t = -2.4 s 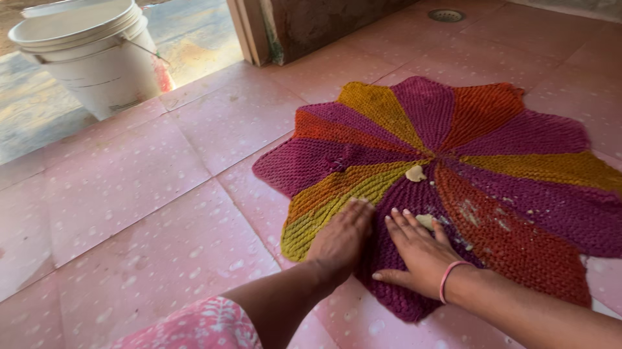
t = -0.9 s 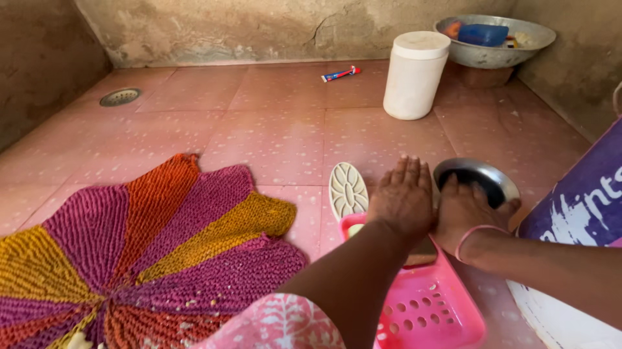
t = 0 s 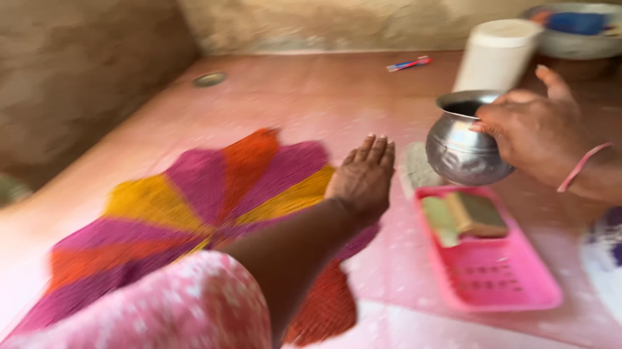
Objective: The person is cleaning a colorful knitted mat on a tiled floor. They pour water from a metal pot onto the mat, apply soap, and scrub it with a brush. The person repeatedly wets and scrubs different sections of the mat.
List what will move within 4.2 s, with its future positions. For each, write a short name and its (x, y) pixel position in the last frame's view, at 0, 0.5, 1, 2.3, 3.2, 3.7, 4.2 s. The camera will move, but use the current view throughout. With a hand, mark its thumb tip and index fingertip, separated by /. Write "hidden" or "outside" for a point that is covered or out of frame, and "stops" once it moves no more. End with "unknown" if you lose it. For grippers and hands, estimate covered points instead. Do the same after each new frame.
steel water pot: (470, 139) (288, 226) outside outside stops
left hand: (381, 176)/(388, 142) (241, 239)/(253, 234) (162, 335)/(157, 300) outside/(138, 313) (125, 313)/(108, 285) (126, 344)/(118, 307) outside/(100, 319)
right hand: (488, 126)/(482, 125) (301, 215)/(300, 222) outside outside/(97, 337) outside/(131, 279) outside/(133, 286) outside/(130, 292)

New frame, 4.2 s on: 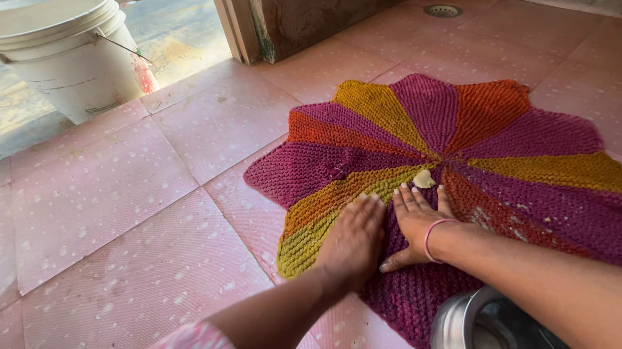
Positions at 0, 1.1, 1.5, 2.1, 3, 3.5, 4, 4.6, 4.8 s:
left hand: (384, 230)/(381, 198) (365, 229)/(361, 217) (355, 254)/(357, 238) (324, 225)/(315, 196) (364, 276)/(371, 244) (378, 246)/(385, 218) (404, 216)/(402, 192) (433, 247)/(432, 233) (433, 242)/(431, 223)
right hand: (384, 273)/(398, 191) (364, 288)/(383, 203) (366, 298)/(376, 209) (364, 299)/(374, 209) (364, 296)/(371, 204) (409, 263)/(423, 187) (414, 270)/(433, 186) (417, 271)/(434, 182) (427, 270)/(437, 184)

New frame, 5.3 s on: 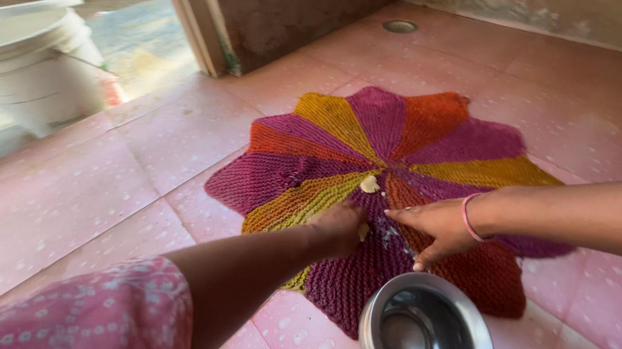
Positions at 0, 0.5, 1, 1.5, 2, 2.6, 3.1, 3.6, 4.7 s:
left hand: (359, 237)/(363, 222) (387, 245)/(381, 225) (372, 237)/(364, 221) (359, 226)/(350, 220) (362, 189)/(356, 206) (402, 176)/(388, 163) (391, 173)/(380, 176) (372, 155)/(370, 171) (345, 175)/(356, 195)
right hand: (421, 271)/(388, 209) (418, 260)/(402, 197) (421, 259)/(403, 203) (421, 259)/(402, 203) (406, 241)/(406, 205) (407, 218)/(415, 175) (408, 218)/(411, 177) (409, 218)/(413, 177) (399, 223)/(413, 233)

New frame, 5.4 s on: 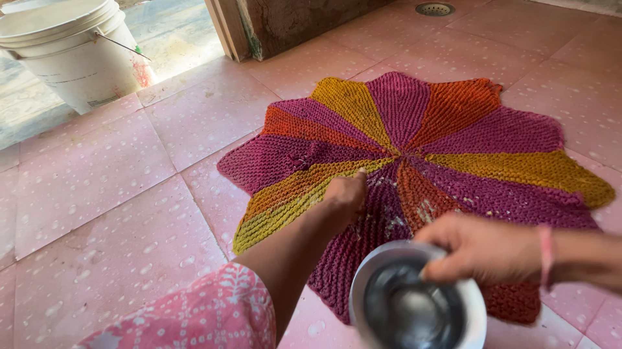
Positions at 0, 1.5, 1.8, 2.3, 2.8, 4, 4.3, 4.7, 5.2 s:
steel water pot: (416, 299) (527, 144) (526, 143) (517, 147) (499, 145) (395, 98) (398, 95) (424, 99) (428, 95)
left hand: (359, 172)/(362, 198) (397, 208)/(390, 214) (384, 195)/(378, 194) (423, 214)/(423, 207) (471, 234)/(465, 224) (370, 139)/(364, 141) (371, 135)/(367, 138) (324, 111)/(322, 122) (317, 107)/(313, 114)
right hand: (421, 281)/(413, 283) (556, 144)/(558, 145) (557, 145)/(555, 151) (545, 149)/(545, 153) (529, 138)/(526, 142) (403, 86)/(412, 99) (417, 77)/(414, 83) (455, 88)/(435, 115) (356, 140)/(365, 116)

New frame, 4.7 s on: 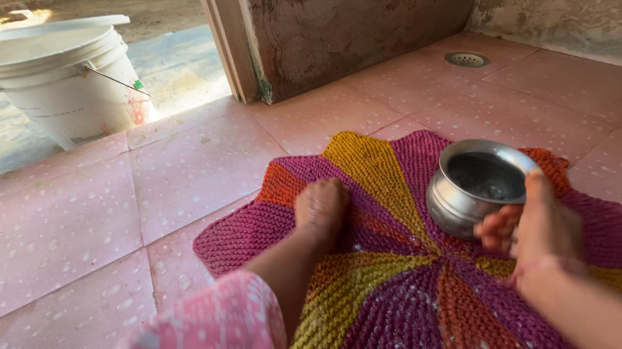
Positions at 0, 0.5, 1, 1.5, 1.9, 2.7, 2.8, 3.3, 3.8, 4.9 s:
left hand: (339, 185)/(336, 197) (330, 178)/(324, 185) (336, 190)/(333, 193) (379, 211)/(377, 206) (300, 172)/(300, 177) (370, 169)/(369, 173) (398, 193)/(397, 191) (371, 144)/(365, 144) (381, 179)/(379, 169) (363, 179)/(356, 178)
right hand: (532, 184)/(498, 215) (381, 232)/(392, 197) (385, 238)/(393, 200) (383, 237)/(395, 195) (388, 239)/(398, 197) (385, 239)/(408, 188) (383, 237)/(412, 184) (384, 241)/(409, 188) (383, 243)/(407, 190) (385, 241)/(403, 193)

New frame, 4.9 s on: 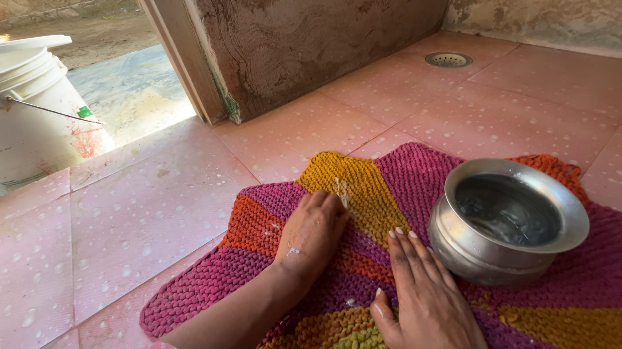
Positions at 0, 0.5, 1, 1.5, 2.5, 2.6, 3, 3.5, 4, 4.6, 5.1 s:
steel water pot: (505, 222) (505, 222) (505, 222) (505, 222) (505, 222) (505, 222) (505, 222) (505, 222) (574, 179) outside outside
left hand: (345, 214)/(338, 212) (321, 205)/(321, 211) (399, 244)/(400, 205) (395, 230)/(391, 190) (376, 257)/(381, 237) (371, 269)/(380, 243) (383, 266)/(362, 254) (332, 259)/(335, 281) (409, 275)/(405, 286) outside outside
right hand: (379, 295)/(396, 230) (374, 295)/(401, 225) (377, 302)/(410, 221) (378, 298)/(408, 218) (377, 298)/(404, 224) (383, 299)/(404, 226) (384, 303)/(404, 231) (510, 234)/(457, 274) outside outside unknown

